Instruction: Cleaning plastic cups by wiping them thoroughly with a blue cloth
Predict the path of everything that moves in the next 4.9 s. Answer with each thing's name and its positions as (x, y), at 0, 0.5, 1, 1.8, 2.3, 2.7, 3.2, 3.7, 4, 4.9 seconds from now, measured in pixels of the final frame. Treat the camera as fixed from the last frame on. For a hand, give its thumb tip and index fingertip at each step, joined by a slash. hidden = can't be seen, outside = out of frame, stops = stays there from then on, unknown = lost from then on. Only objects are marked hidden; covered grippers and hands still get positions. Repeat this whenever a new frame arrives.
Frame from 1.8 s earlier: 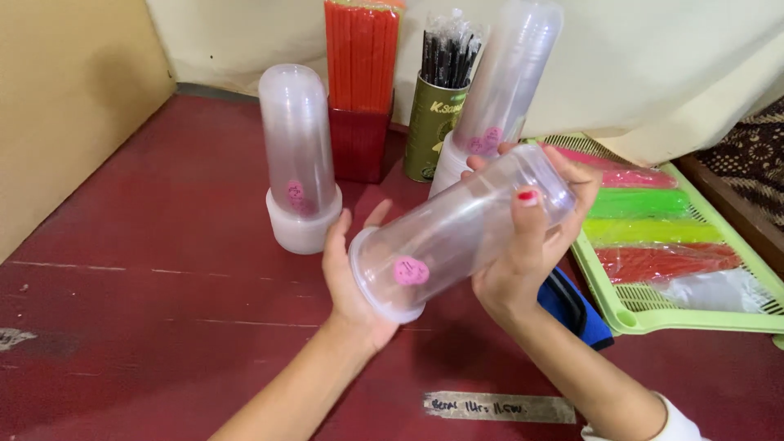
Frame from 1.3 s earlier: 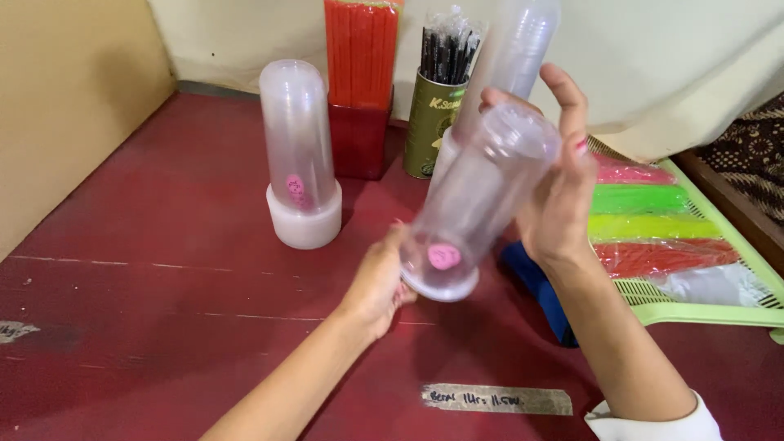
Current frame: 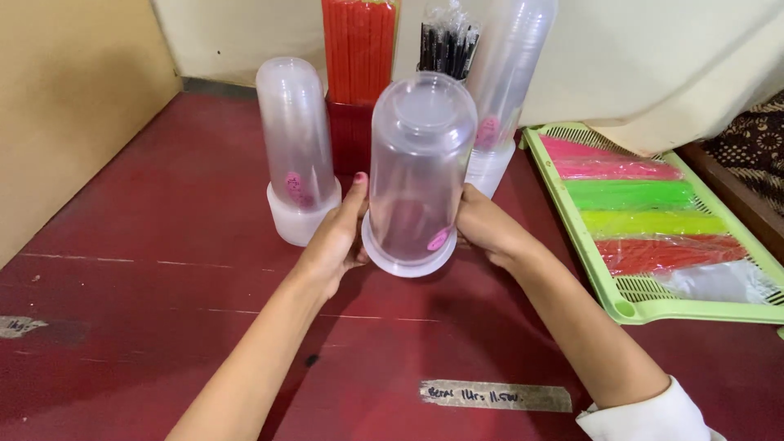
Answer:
clear plastic cup with pink sticker: (416, 175) (415, 177) (392, 195) (377, 180) stops
tall stack of clear plastic cups and lids: (500, 104) (500, 104) (500, 104) (500, 104) (500, 104) (500, 104) (500, 104) (512, 111) (514, 109) (537, 108)
left hand: (367, 189)/(377, 223) (366, 183)/(384, 213) (357, 167)/(358, 171) (384, 219)/(366, 200) (377, 257)/(373, 252) (427, 296)/(414, 269) (476, 252)/(447, 179) (489, 185)/(438, 128) (486, 184)/(447, 132) (504, 190)/(463, 134)
right hand: (442, 185)/(433, 214) (431, 205)/(424, 226) (425, 221)/(421, 241) (402, 243)/(404, 217) (409, 242)/(407, 230) (433, 220)/(423, 217) (480, 146)/(543, 104) (459, 170)/(494, 113) (474, 175)/(501, 122) (484, 136)/(551, 83)

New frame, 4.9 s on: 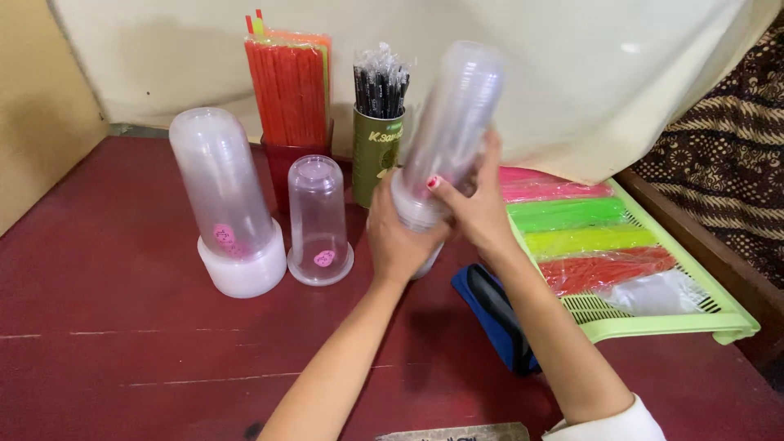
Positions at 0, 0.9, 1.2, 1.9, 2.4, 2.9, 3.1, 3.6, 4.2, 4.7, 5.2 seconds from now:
tall stack of clear plastic cups and lids: (441, 162) (465, 175) (463, 177) (474, 186) (470, 182) (483, 184) (489, 187) (489, 188) (484, 185) (486, 185) (505, 199)
left hand: (446, 223)/(401, 170) (473, 238)/(433, 174) (475, 242)/(436, 174) (479, 257)/(450, 185) (489, 246)/(439, 194) (492, 253)/(448, 188) (494, 257)/(459, 186) (499, 255)/(458, 192) (490, 256)/(455, 188) (494, 252)/(455, 188) (504, 264)/(475, 196)
right hand: (418, 173)/(478, 119) (434, 176)/(499, 127) (436, 179)/(488, 129) (464, 201)/(479, 154) (456, 175)/(522, 100) (463, 172)/(495, 140) (476, 177)/(490, 139) (480, 166)/(500, 140) (472, 166)/(503, 139) (477, 152)/(514, 128) (555, 112)/(630, 53)

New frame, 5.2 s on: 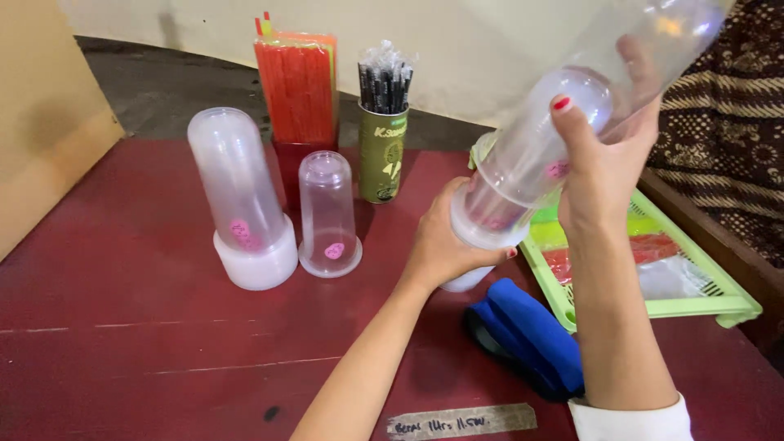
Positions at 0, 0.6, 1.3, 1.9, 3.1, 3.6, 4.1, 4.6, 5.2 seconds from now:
clear plastic cup with pink sticker: (600, 98) (700, 74) (427, 293) (386, 279) (323, 275) stops
tall stack of clear plastic cups and lids: (508, 190) (439, 165) (423, 147) (416, 154) stops
blue cloth with black trim: (524, 339) (524, 339) (524, 339) (524, 339) (461, 343) (450, 348) (435, 352) (426, 346) (416, 342)
left hand: (508, 253)/(478, 188) (465, 213)/(412, 168) (418, 140)/(378, 123) (426, 110)/(419, 85) (471, 363)/(453, 346) (443, 353)/(413, 325) (419, 348)/(408, 303) (410, 384)/(417, 377) (397, 420)/(387, 407)
right hand: (555, 103)/(628, 43) (633, 92)/(717, 25) (433, 329)/(418, 248) (396, 314)/(414, 230) (473, 310)/(476, 306) (449, 434)/(420, 387) (422, 437)/(403, 427) (425, 434)/(407, 423) (441, 426)/(419, 400)

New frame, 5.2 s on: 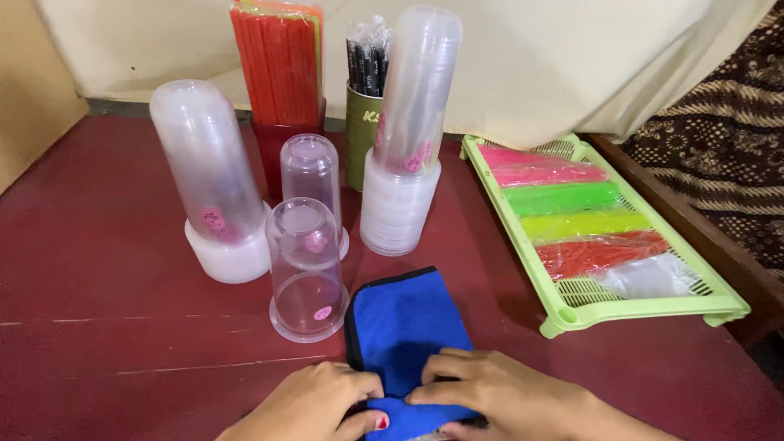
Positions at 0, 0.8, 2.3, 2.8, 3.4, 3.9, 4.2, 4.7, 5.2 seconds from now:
blue cloth with black trim: (407, 343) (410, 343) (414, 336) (424, 350) (412, 353) (414, 363) (407, 373) stops
left hand: (385, 424)/(374, 410) (377, 402)/(377, 391) (383, 378)/(381, 339) (395, 383)/(386, 345) (400, 378)/(379, 362) (394, 369)/(384, 324) (392, 388)/(389, 340) (389, 384)/(394, 366) (378, 370)/(387, 357)
right hand: (433, 433)/(409, 405) (435, 412)/(418, 376) (451, 341)/(433, 329) (451, 382)/(442, 351) (448, 345)/(440, 348) (447, 344)/(448, 354) (450, 355)/(444, 357) (443, 353)/(433, 352) (441, 353)/(428, 345)

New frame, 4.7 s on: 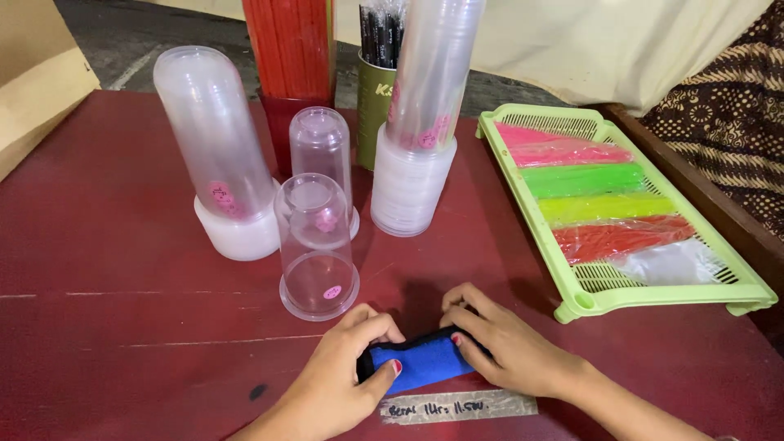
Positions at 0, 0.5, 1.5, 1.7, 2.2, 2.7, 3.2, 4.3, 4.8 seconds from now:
clear plastic cup with pink sticker: (316, 246) (316, 246) (316, 246) (316, 246) (316, 246) (316, 246) (301, 261) (409, 334) (419, 341)
blue cloth with black trim: (416, 360) (419, 354) (429, 345) (428, 332) (411, 341) (413, 340) (412, 338) (398, 335) (400, 339)
left hand: (396, 365)/(402, 347) (385, 350)/(395, 338) (402, 355)/(390, 332) (393, 335)/(382, 327) (382, 326)/(381, 318) (346, 282)/(280, 198) (314, 260)/(220, 228) (328, 267)/(354, 290) (324, 292)/(353, 297)
right hand: (452, 335)/(442, 335) (450, 335)/(437, 328) (442, 364)/(439, 314) (449, 356)/(446, 303) (460, 346)/(439, 310) (468, 335)/(444, 309) (461, 331)/(439, 309) (467, 367)/(445, 324) (469, 359)/(444, 336)

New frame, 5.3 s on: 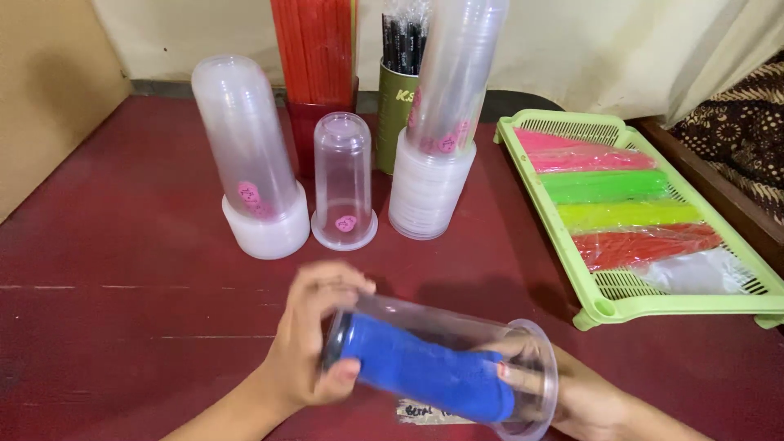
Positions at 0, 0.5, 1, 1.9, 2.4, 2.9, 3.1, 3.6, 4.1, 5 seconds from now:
clear plastic cup with pink sticker: (443, 364) (434, 359) (447, 366) (440, 339) (432, 364) (438, 349) (436, 336) (432, 344) (444, 342) (446, 347)
blue cloth with black trim: (423, 367) (421, 351) (426, 370) (414, 330) (412, 367) (426, 348) (427, 338) (421, 349) (425, 341) (431, 353)
left hand: (351, 359)/(351, 287) (363, 275)/(397, 316) (374, 369)/(389, 310) (352, 287)/(382, 293) (366, 331)/(380, 304) (376, 311)/(384, 277) (377, 298)/(376, 311) (370, 300)/(368, 297) (361, 340)/(385, 279) (373, 311)/(384, 303)
right hand: (498, 374)/(456, 375) (506, 397)/(469, 366) (487, 372)/(453, 366) (488, 365)/(463, 345) (471, 384)/(440, 374) (485, 352)/(459, 341) (481, 334)/(458, 328) (479, 344)/(455, 337) (481, 340)/(459, 337) (493, 353)/(469, 346)

